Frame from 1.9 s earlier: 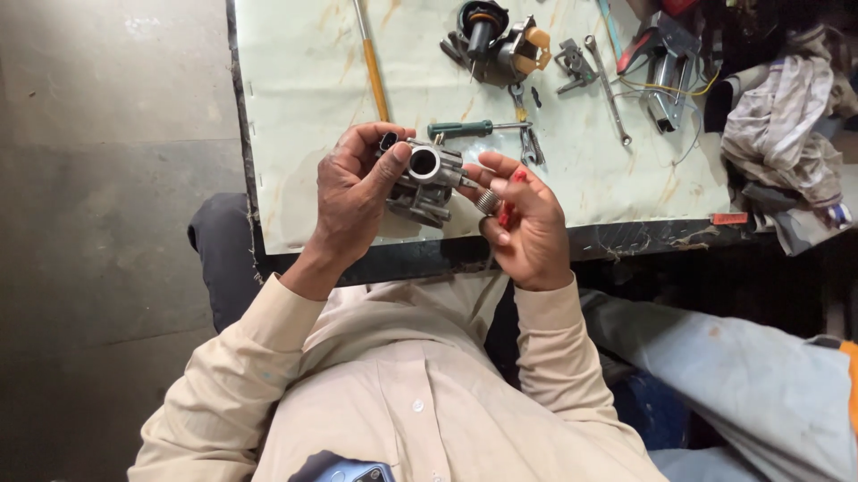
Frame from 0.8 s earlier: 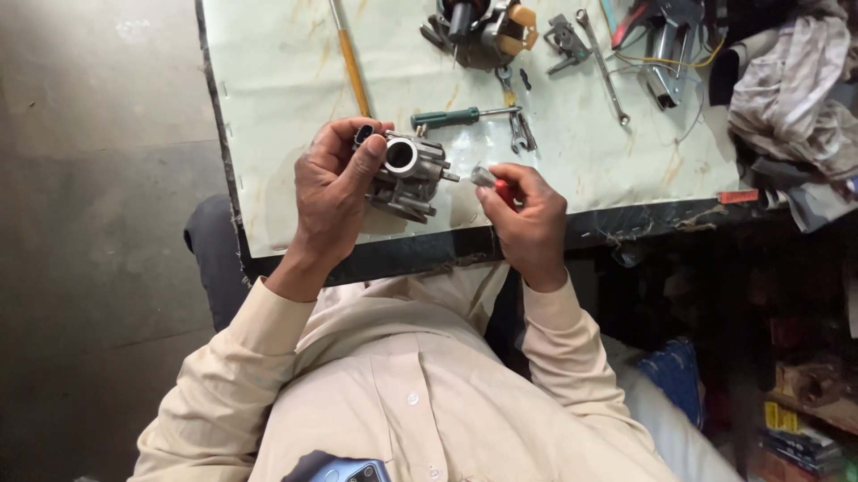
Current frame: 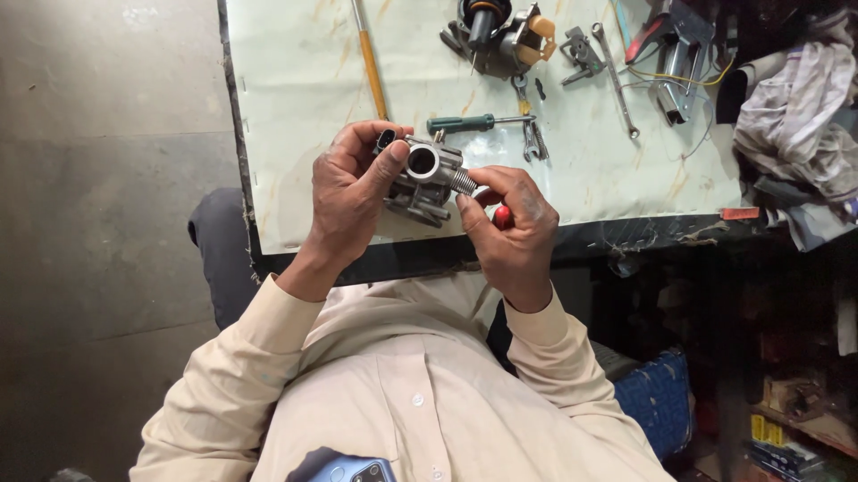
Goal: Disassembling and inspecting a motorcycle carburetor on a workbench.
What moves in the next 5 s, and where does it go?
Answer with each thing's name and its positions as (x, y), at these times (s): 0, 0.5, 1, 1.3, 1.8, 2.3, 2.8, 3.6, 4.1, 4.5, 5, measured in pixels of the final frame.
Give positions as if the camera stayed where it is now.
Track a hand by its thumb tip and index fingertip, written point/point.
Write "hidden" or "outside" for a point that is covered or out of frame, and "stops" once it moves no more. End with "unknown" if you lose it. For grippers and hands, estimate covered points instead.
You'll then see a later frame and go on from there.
grey metal carburetor body: (421, 182) (423, 182) (425, 178) (424, 180) (424, 180) (418, 178) (415, 173) (417, 186) (431, 189) (439, 192) (443, 192)
short steel coil spring: (463, 182) (462, 177) (466, 173) (464, 178) (463, 178) (459, 180) (444, 182) (435, 174) (420, 167) (426, 171) (430, 173)
red-handled screwdriver: (501, 216) (499, 213) (502, 207) (506, 217) (501, 215) (493, 218) (475, 207) (461, 204) (495, 167) stops
left hand: (401, 147)/(404, 134) (407, 150)/(408, 134) (406, 152)/(406, 131) (406, 151)/(409, 132) (406, 150)/(410, 131) (396, 141)/(402, 125) (382, 126)/(398, 110) (440, 200)/(418, 137) (423, 183)/(415, 147) (434, 185)/(428, 150) (429, 190)/(426, 155)
right hand: (463, 200)/(469, 174) (464, 194)/(469, 165) (469, 189)/(473, 161) (470, 200)/(481, 167) (466, 199)/(478, 167) (454, 201)/(473, 163) (436, 195)/(451, 160) (435, 197)/(449, 153) (498, 172)/(504, 141) (502, 168)/(514, 141) (577, 142)/(596, 123)

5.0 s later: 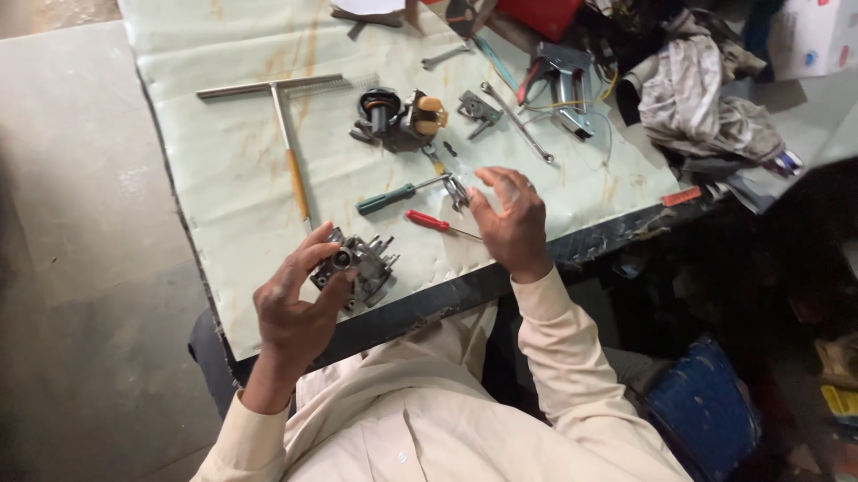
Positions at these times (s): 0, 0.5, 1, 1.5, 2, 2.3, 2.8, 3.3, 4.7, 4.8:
grey metal carburetor body: (359, 270) (353, 268) (349, 274) (349, 276) (338, 286) stops
round metal throttle pulley: (473, 107) (465, 105) (491, 161) (428, 220) (371, 243) (369, 239) (363, 244) (361, 244) (367, 241) (368, 242)
right hand: (472, 191)/(480, 172) (463, 119)/(468, 91) (516, 156)/(489, 141) (438, 235)/(407, 213) (343, 284)/(329, 241) (343, 281)/(317, 241) (353, 279)/(294, 259) (348, 274)/(297, 266) (340, 288)/(312, 248) (338, 288)/(310, 250)

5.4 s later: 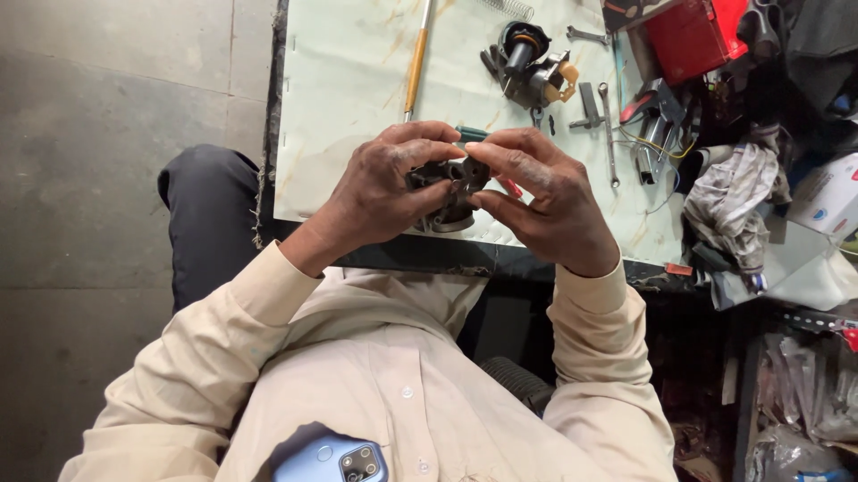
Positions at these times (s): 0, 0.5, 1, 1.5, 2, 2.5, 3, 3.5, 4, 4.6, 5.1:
left hand: (450, 188)/(457, 155) (450, 188)/(459, 153) (453, 188)/(457, 153) (446, 186)/(458, 153) (444, 183)/(445, 154) (433, 186)/(452, 151) (460, 197)/(453, 147) (460, 198)/(454, 148) (452, 203)/(451, 137) (447, 208)/(449, 145) (460, 193)/(450, 154)
right hand: (468, 201)/(468, 149) (476, 199)/(454, 151) (465, 201)/(466, 145) (460, 194)/(461, 157) (454, 194)/(460, 160) (447, 188)/(459, 158) (444, 194)/(457, 155) (460, 197)/(469, 146) (456, 205)/(466, 153) (462, 199)/(463, 151) (461, 199)/(464, 150)

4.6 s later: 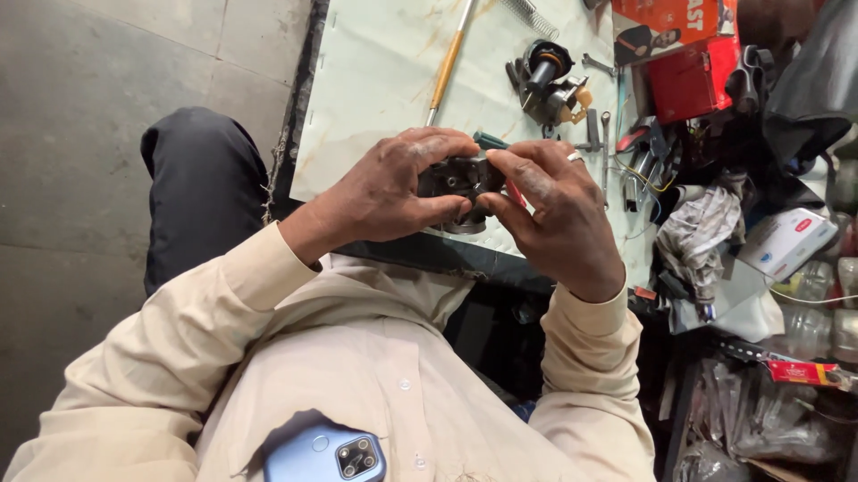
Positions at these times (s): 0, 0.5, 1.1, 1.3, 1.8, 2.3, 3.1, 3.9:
round metal throttle pulley: (485, 175) (488, 176) (488, 179) (486, 180) (484, 180) (515, 179) (493, 182) (497, 187)
left hand: (464, 209)/(474, 148) (479, 196)/(473, 157) (474, 194)/(470, 158) (468, 193)/(474, 160) (461, 196)/(474, 157) (474, 195)/(472, 166) (463, 189)/(477, 154) (464, 192)/(480, 159)
right hand: (482, 202)/(493, 155) (482, 202)/(495, 154) (480, 205)/(492, 157) (480, 204)/(489, 156) (472, 207)/(487, 160) (500, 203)/(512, 155) (504, 199)/(481, 170) (499, 213)/(483, 166)

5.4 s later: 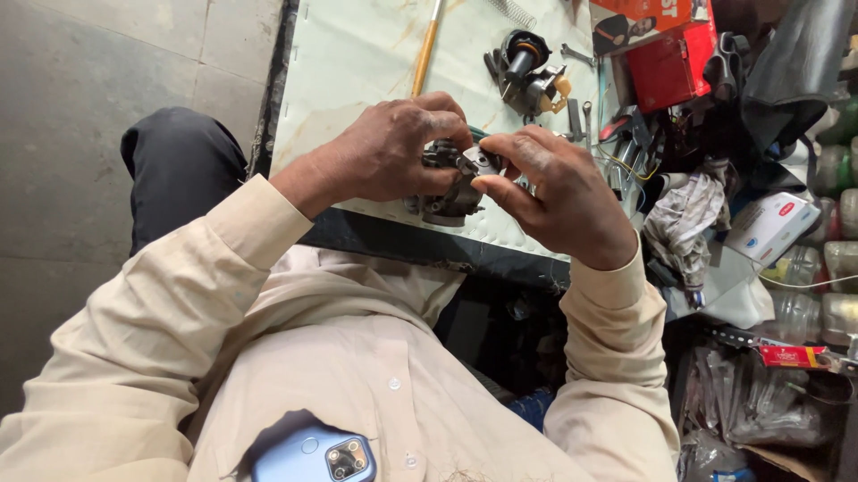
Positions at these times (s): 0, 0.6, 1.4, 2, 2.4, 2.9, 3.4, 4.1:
round metal throttle pulley: (483, 163) (482, 168) (503, 179) (509, 175) (486, 169) (488, 169) (485, 167) (480, 170)
right hand: (477, 185)/(485, 143) (469, 197)/(478, 145) (471, 199)/(495, 155) (482, 195)/(501, 152) (460, 190)/(487, 150) (471, 193)/(498, 147) (470, 194)/(493, 150) (466, 198)/(484, 146)

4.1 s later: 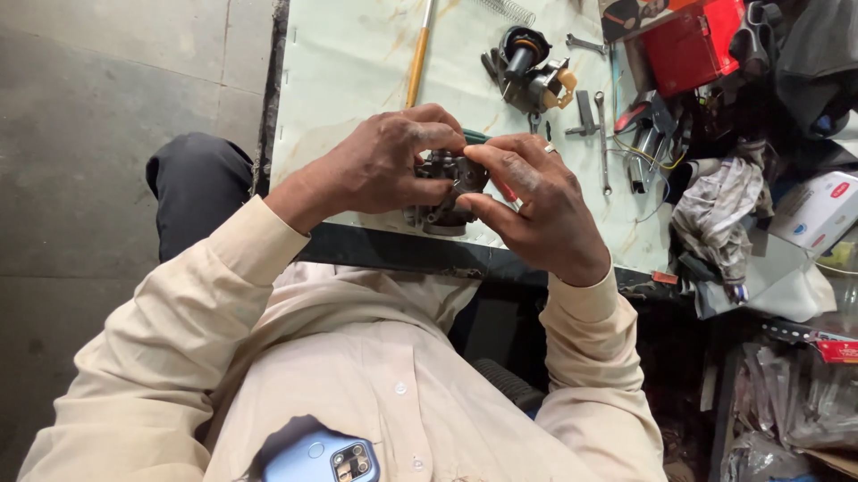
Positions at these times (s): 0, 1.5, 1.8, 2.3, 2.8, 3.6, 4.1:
round metal throttle pulley: (471, 175) (491, 173) (489, 170) (475, 177) stops
right hand: (459, 204)/(472, 151) (470, 197)/(496, 148) (469, 196)/(493, 145) (461, 206)/(478, 152) (462, 207)/(474, 155) stops

